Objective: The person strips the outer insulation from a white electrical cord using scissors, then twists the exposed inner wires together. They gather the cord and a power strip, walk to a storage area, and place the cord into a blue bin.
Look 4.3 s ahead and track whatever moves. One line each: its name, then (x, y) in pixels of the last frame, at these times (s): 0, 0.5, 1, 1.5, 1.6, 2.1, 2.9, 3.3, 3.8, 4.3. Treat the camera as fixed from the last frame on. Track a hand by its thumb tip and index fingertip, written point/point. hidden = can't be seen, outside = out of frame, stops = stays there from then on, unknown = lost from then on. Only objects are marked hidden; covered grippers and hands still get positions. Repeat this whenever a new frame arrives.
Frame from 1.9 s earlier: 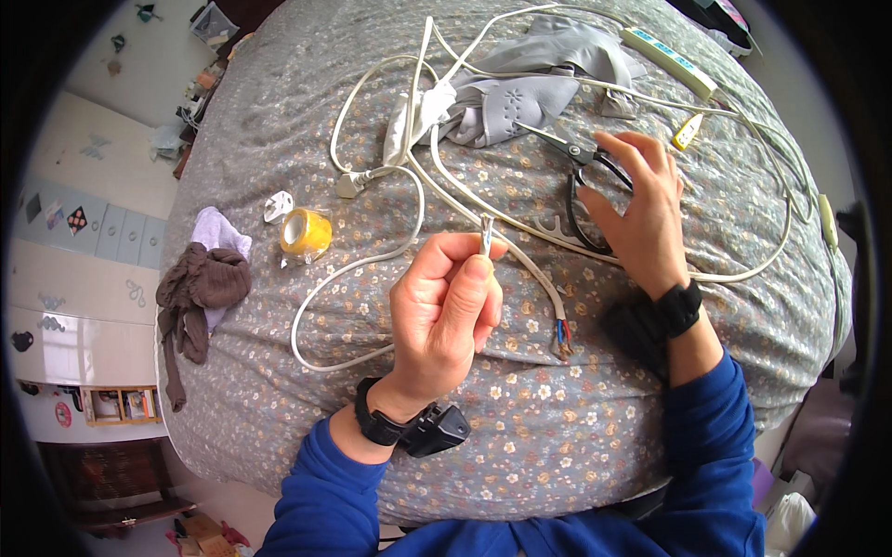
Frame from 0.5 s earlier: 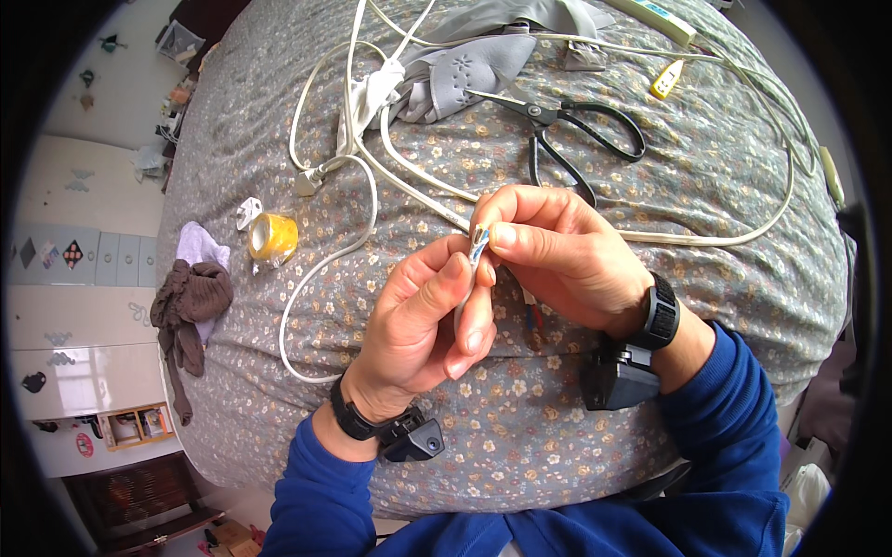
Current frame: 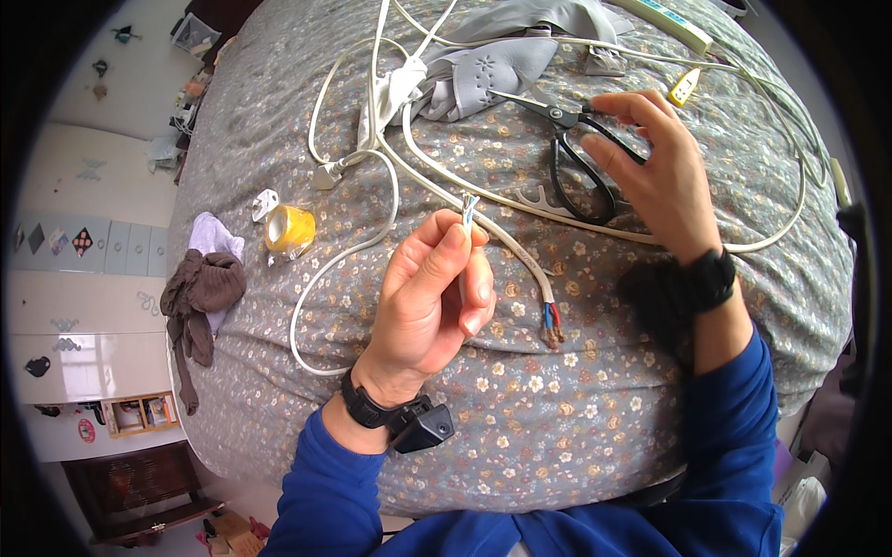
black-handled scissors: (566, 117) (568, 122) (515, 162) (514, 169) (514, 168) (509, 173) (510, 171) (507, 178) (522, 146) (501, 181)
thin white cord with plug: (329, 265) (314, 268) (308, 285) (285, 290) (285, 289) (284, 289) (281, 288) (282, 286) (304, 280) (290, 290)
left hand: (449, 229)/(479, 238) (421, 212)/(452, 204) (368, 196)/(400, 177) (381, 202)/(406, 179) (384, 203)/(407, 181) unknown
right hand: (588, 150)/(600, 113) (588, 171)/(602, 127) (543, 213)/(551, 146) (540, 226)/(549, 149) (540, 226)/(547, 148) (540, 225)/(545, 152) (544, 219)/(545, 151) (533, 221)/(546, 158) (541, 200)/(555, 145) (537, 224)/(540, 167)

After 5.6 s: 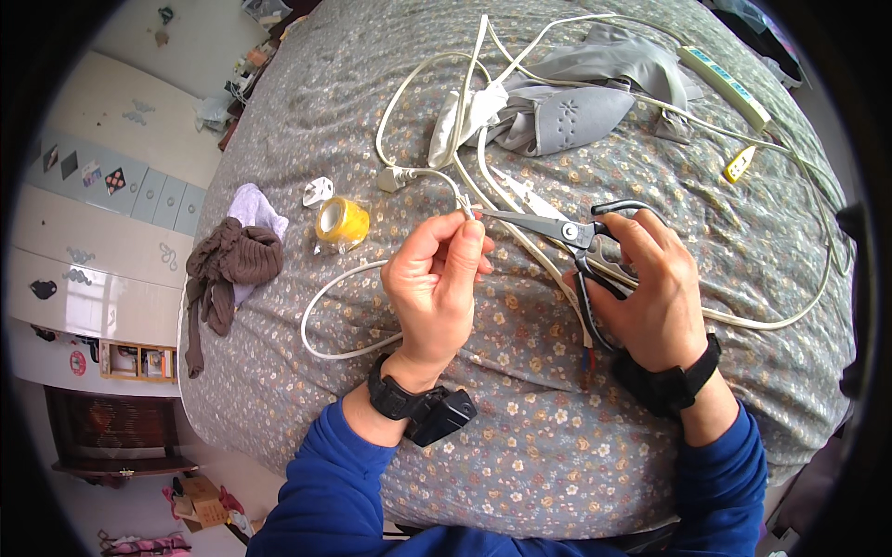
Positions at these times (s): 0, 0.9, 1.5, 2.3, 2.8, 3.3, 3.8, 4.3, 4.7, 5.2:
black-handled scissors: (577, 234) (578, 232) (658, 173) (687, 189) (671, 199) stops
thin white cord with plug: (336, 281) (350, 276) (368, 283) (330, 293) (334, 302) (332, 285) (328, 289) (333, 289) (338, 287) (328, 296)
left hand: (472, 227)/(478, 219) (480, 238)/(494, 230) (542, 278)/(560, 268) (517, 260)/(513, 240) (478, 229)/(491, 200) (489, 227)/(482, 223) (494, 234)/(476, 225) (501, 249)/(490, 242) (508, 266)/(501, 253) (501, 261)/(476, 246)
right hand: (588, 277)/(606, 223) (591, 272)/(613, 220) (665, 211)/(686, 181) (689, 211)/(707, 205) (520, 193)/(519, 210) (510, 260)/(496, 263) (506, 263)/(503, 263) (515, 253)/(507, 276) (527, 245)/(524, 269) (508, 282)/(527, 276)

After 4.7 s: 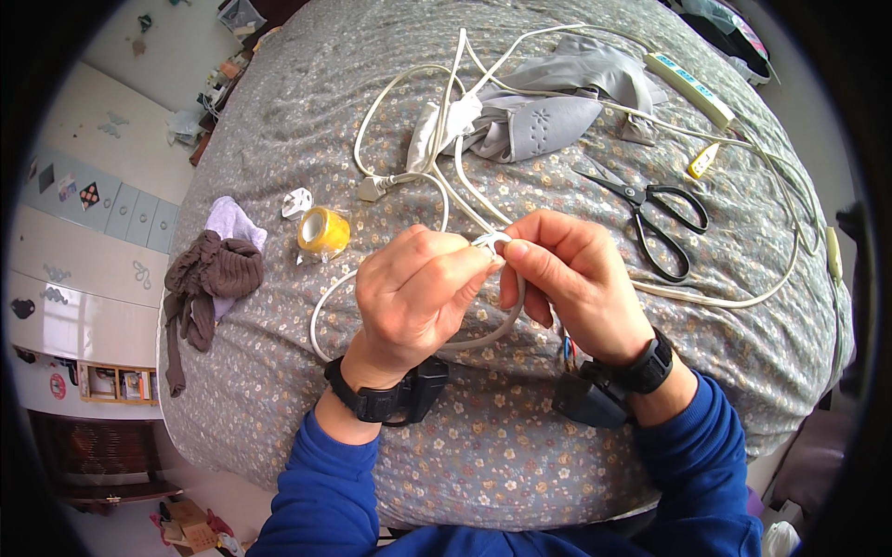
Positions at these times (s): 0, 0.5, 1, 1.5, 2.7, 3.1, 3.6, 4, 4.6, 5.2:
left hand: (491, 264)/(485, 251) (486, 258)/(464, 245) (485, 258)/(473, 253) (476, 271)/(450, 210) (501, 266)/(486, 236) (473, 251)/(483, 249) (478, 247)/(475, 256) (503, 257)/(504, 253) (502, 261)/(498, 267) (497, 266)/(495, 248)
right hand: (509, 243)/(506, 266) (492, 279)/(510, 272) (489, 287)/(509, 286) (493, 287)/(517, 282) (495, 281)/(518, 275) (505, 266)/(505, 257) (493, 271)/(507, 239) (500, 251)/(506, 243) (537, 213)/(525, 244) (530, 228)/(528, 254)

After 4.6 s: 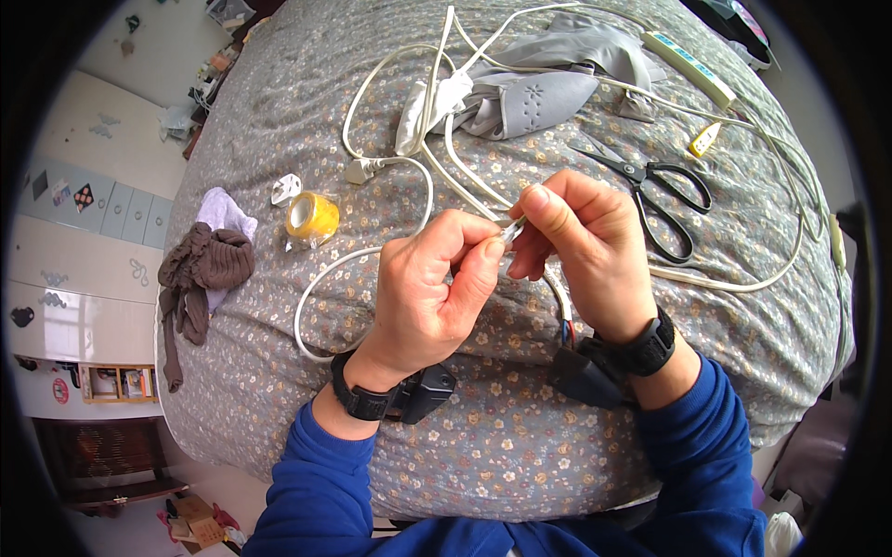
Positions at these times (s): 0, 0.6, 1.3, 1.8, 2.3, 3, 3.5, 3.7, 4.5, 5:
black-handled scissors: (637, 174) (637, 174) (637, 174) (639, 180) (662, 152) (533, 193) (523, 206) (518, 208) (604, 157) (627, 163)
thin white cord with plug: (330, 267) (328, 276) (317, 275) (297, 284) (285, 286) (294, 277) (291, 278) (290, 279) (298, 275) (334, 270)
left hand: (494, 241)/(490, 248) (489, 246)/(486, 227) (490, 228)/(493, 204) (439, 196)/(457, 169) (408, 178)/(437, 152) (452, 205)/(462, 185) (450, 210)/(461, 215) (450, 210)/(460, 214) (464, 216)/(477, 206) (513, 241)/(522, 226)
right hand: (530, 189)/(518, 223) (523, 204)/(521, 233) (529, 207)/(512, 231) (638, 197)/(654, 165) (649, 183)/(672, 161) (539, 254)/(569, 166) (517, 285)/(552, 186) (503, 300)/(546, 196) (589, 202)/(628, 185) (561, 213)/(541, 200)

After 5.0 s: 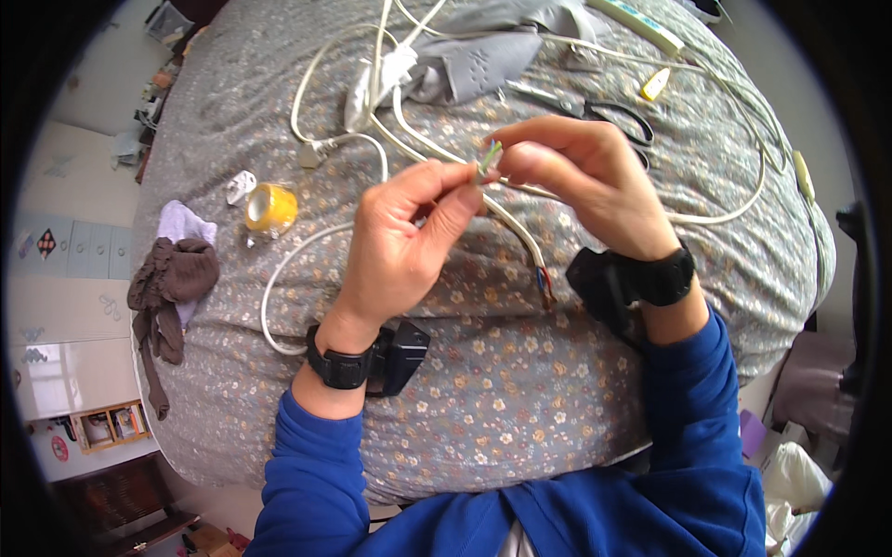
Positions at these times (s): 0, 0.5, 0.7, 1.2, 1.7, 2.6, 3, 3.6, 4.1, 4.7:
thin white cord with plug: (297, 251) (295, 251) (300, 260) (291, 273) (268, 271) (263, 274) (263, 274) (263, 275) (199, 285) (210, 266)
thick white cord with red and blue wires: (407, 150) (407, 150) (407, 150) (414, 184) (377, 157) (380, 167) (381, 168) (381, 168) (376, 161) (381, 170)
left hand: (472, 194)/(480, 180) (426, 153)/(476, 163) (455, 194)/(497, 188) (473, 283)/(498, 251) (421, 251)/(419, 247) (378, 253)/(386, 236) (372, 254)/(382, 242) (361, 252)/(375, 213) (285, 218)/(264, 196) (411, 252)/(401, 240)
right hand: (517, 158)/(495, 150) (549, 129)/(529, 116) (580, 110)/(559, 99) (487, 294)/(469, 255) (407, 211)/(406, 203) (421, 225)/(438, 231) (422, 235)/(434, 232) (424, 238)/(438, 234) (425, 225)/(437, 229) (416, 252)/(437, 246)

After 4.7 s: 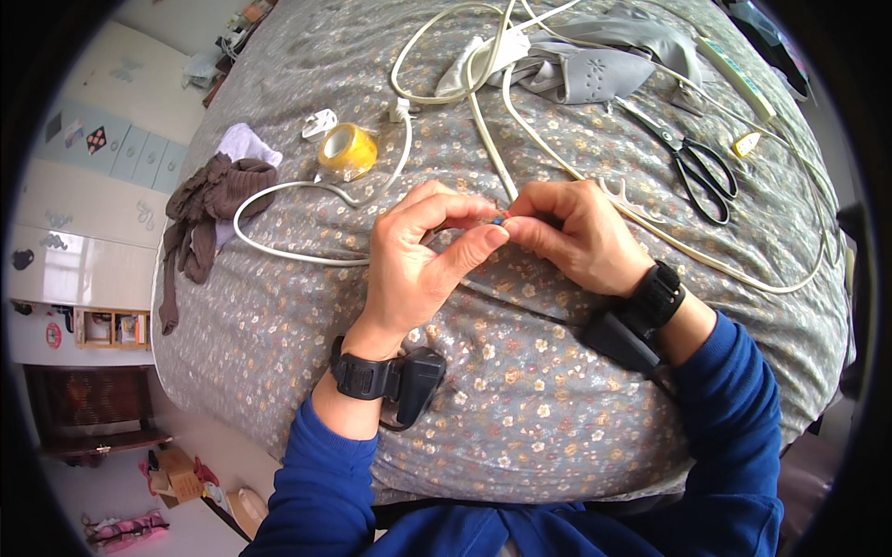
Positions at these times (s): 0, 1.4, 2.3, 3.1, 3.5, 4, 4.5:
thick white cord with red and blue wires: (486, 139) (497, 130) (488, 120) (497, 141) (501, 145) (496, 140) (467, 143)
small cream power socket with cord: (852, 277) (852, 277) (852, 277) (851, 276) hidden (828, 203) (828, 203)
left hand: (500, 227)/(490, 213) (460, 236)/(457, 238) (443, 219)/(425, 243) (459, 203)/(437, 236) (463, 203)/(470, 230) (479, 214)/(492, 228) (458, 206)/(454, 224)
right hand: (501, 230)/(520, 231) (494, 273)/(492, 253) (487, 271)/(492, 247) (845, 313)/(840, 319) unknown

